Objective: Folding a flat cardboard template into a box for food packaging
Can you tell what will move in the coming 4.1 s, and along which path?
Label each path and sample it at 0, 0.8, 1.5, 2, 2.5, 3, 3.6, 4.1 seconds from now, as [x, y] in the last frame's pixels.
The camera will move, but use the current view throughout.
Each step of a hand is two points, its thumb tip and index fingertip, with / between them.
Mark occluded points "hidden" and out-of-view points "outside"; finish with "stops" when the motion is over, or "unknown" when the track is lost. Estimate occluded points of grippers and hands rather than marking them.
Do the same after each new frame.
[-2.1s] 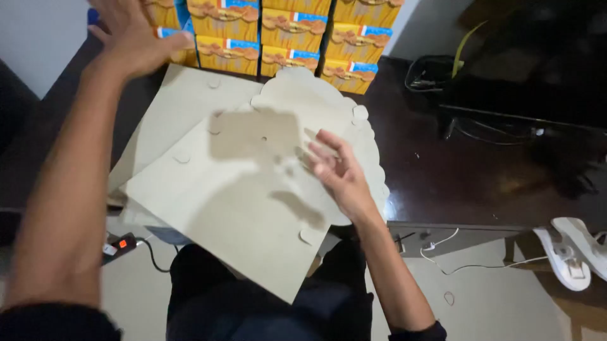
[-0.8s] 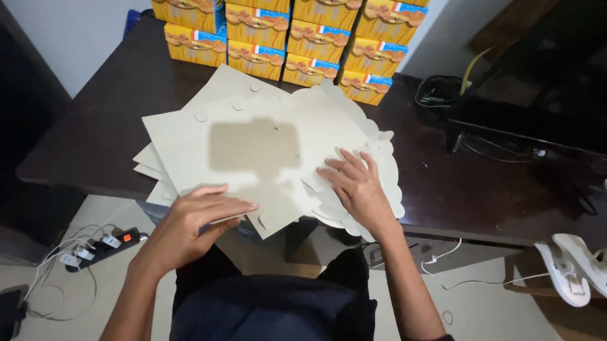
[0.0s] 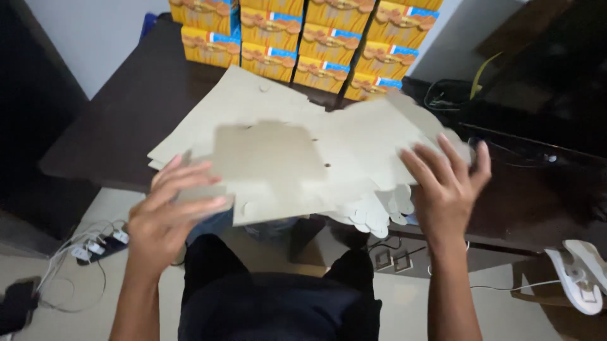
yellow and blue printed cardboard box template: [308, 163] [308, 162] [305, 158] [307, 170] [311, 179] [325, 174] [328, 169] [332, 165]
left hand: [206, 204]/[223, 204] [239, 183]/[222, 155] [244, 183]/[206, 142] [243, 237]/[249, 218] [298, 254]/[314, 245] [267, 235]/[288, 237] [275, 206]/[278, 206] [341, 219]/[335, 217]
right hand: [420, 158]/[403, 153] [318, 204]/[321, 206] [311, 182]/[318, 162] [342, 217]/[332, 222] [341, 224]/[330, 223] [344, 200]/[346, 199] [341, 223]/[332, 220] [332, 234]/[332, 231]

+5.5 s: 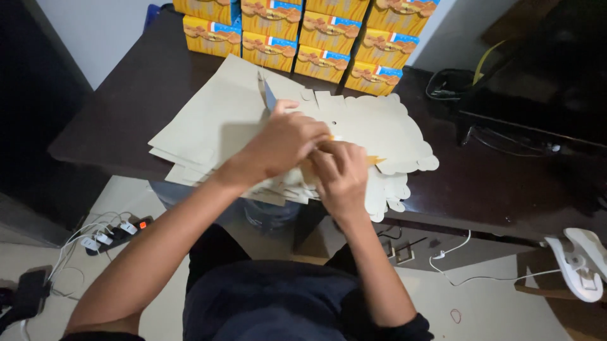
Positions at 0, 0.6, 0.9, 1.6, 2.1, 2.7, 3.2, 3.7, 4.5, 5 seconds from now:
yellow and blue printed cardboard box template: [341, 133] [337, 123] [336, 123] [334, 125] [326, 127] [328, 131] [328, 132] [329, 141] stops
left hand: [322, 139]/[326, 138] [297, 141]/[315, 132] [290, 151]/[317, 136] [304, 168]/[311, 142] [285, 153]/[285, 140] [276, 156]/[281, 148] [282, 152]/[290, 153] [277, 162]/[289, 152] [273, 174]/[278, 168] [271, 167]/[282, 164]
right hand: [311, 156]/[312, 152] [298, 157]/[302, 159] [302, 160]/[303, 160] [298, 161]/[309, 158] [338, 179]/[350, 137] [349, 169]/[346, 169] [340, 174]/[348, 148] [287, 156]/[280, 160] [280, 159]/[269, 161] [283, 158]/[273, 159]

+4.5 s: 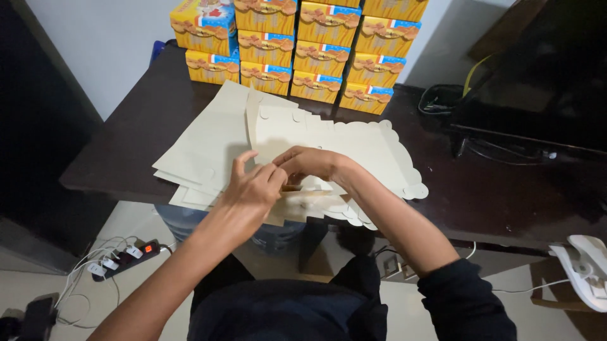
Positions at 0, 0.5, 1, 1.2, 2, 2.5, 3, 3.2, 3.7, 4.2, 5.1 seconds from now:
yellow and blue printed cardboard box template: [322, 161] [322, 157] [316, 160] [316, 159] [314, 143] [296, 144] [282, 140] [285, 143] [285, 150] [286, 153] [297, 155]
left hand: [272, 192]/[276, 187] [270, 187]/[280, 183] [312, 192]/[306, 178] [332, 190]/[333, 175] [325, 190]/[320, 172] [311, 184]/[314, 181] [296, 181]/[299, 180] [307, 183]/[304, 189] [314, 191]/[325, 193] [315, 191]/[320, 196] [313, 205]/[321, 201]
right hand: [279, 178]/[268, 180] [282, 177]/[273, 178] [365, 215]/[358, 184] [369, 210]/[366, 188] [321, 178]/[329, 183] [311, 176]/[310, 179] [304, 199]/[298, 196] [314, 199]/[310, 201] [319, 196]/[316, 201] [323, 195]/[319, 202] [324, 205]/[355, 196]

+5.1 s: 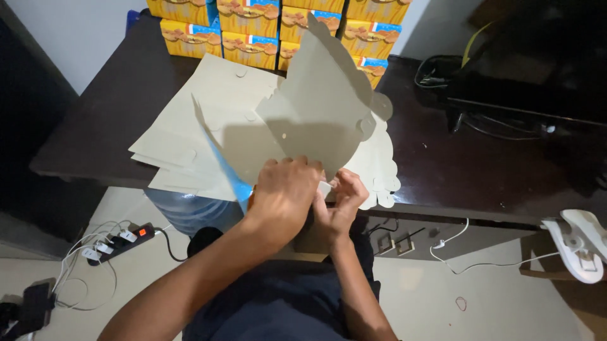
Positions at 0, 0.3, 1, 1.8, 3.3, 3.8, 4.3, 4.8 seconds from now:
yellow and blue printed cardboard box template: [285, 134] [286, 127] [292, 118] [288, 138] [283, 135] stops
left hand: [303, 187]/[311, 183] [290, 168]/[294, 162] [233, 133]/[236, 117] [282, 194]/[315, 183] [279, 175]/[285, 167] [309, 194]/[314, 180] [342, 161]/[322, 139] [339, 153]/[338, 130]
right hand: [314, 187]/[346, 177] [320, 184]/[351, 170] [344, 158]/[352, 151] [289, 186]/[293, 195] [306, 196]/[298, 187] [307, 202]/[306, 199] [319, 195]/[322, 195] [323, 198]/[326, 202]

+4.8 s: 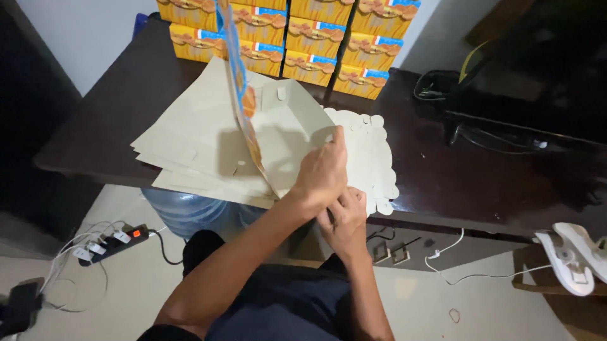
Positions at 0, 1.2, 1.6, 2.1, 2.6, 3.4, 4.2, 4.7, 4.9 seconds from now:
yellow and blue printed cardboard box template: [283, 142] [284, 136] [275, 131] [296, 155] [285, 159] [288, 160] [284, 167] [286, 162] [292, 155]
left hand: [339, 159]/[339, 138] [320, 182]/[325, 167] [302, 156]/[308, 154] [337, 195]/[347, 188] [338, 188]/[348, 189] [342, 193]/[347, 192] [339, 200]/[349, 194] [347, 197]/[343, 190] [341, 185]/[336, 187]
right hand: [322, 203]/[325, 207] [323, 200]/[319, 199] [307, 193]/[313, 195] [342, 192]/[341, 194] [342, 195]/[343, 198] [339, 195]/[343, 199] [341, 196]/[346, 204] [345, 192]/[369, 186] [334, 194]/[358, 182]

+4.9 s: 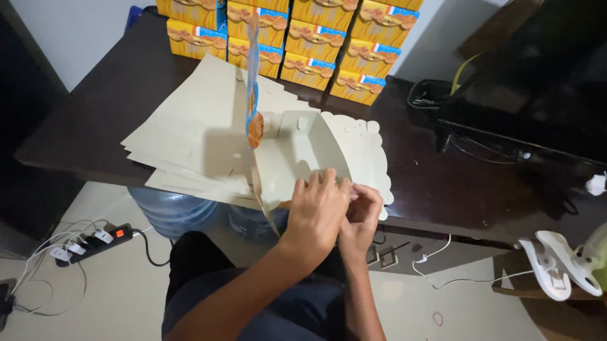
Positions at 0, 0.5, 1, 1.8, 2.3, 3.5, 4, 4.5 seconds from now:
yellow and blue printed cardboard box template: [292, 159] [286, 155] [289, 154] [283, 151] [293, 139] [293, 155] [300, 150] [290, 155]
left hand: [341, 191]/[336, 193] [333, 190]/[335, 189] [332, 195]/[334, 191] [339, 198]/[332, 185] [287, 208]/[304, 192] [302, 191]/[306, 201] [314, 187]/[313, 190] [303, 194]/[305, 199]
right hand: [332, 199]/[357, 188] [335, 200]/[345, 192] [335, 199]/[347, 190] [330, 190]/[341, 167] [356, 158]/[352, 166] [330, 193]/[324, 202] [333, 199]/[334, 201] [334, 200]/[332, 203]

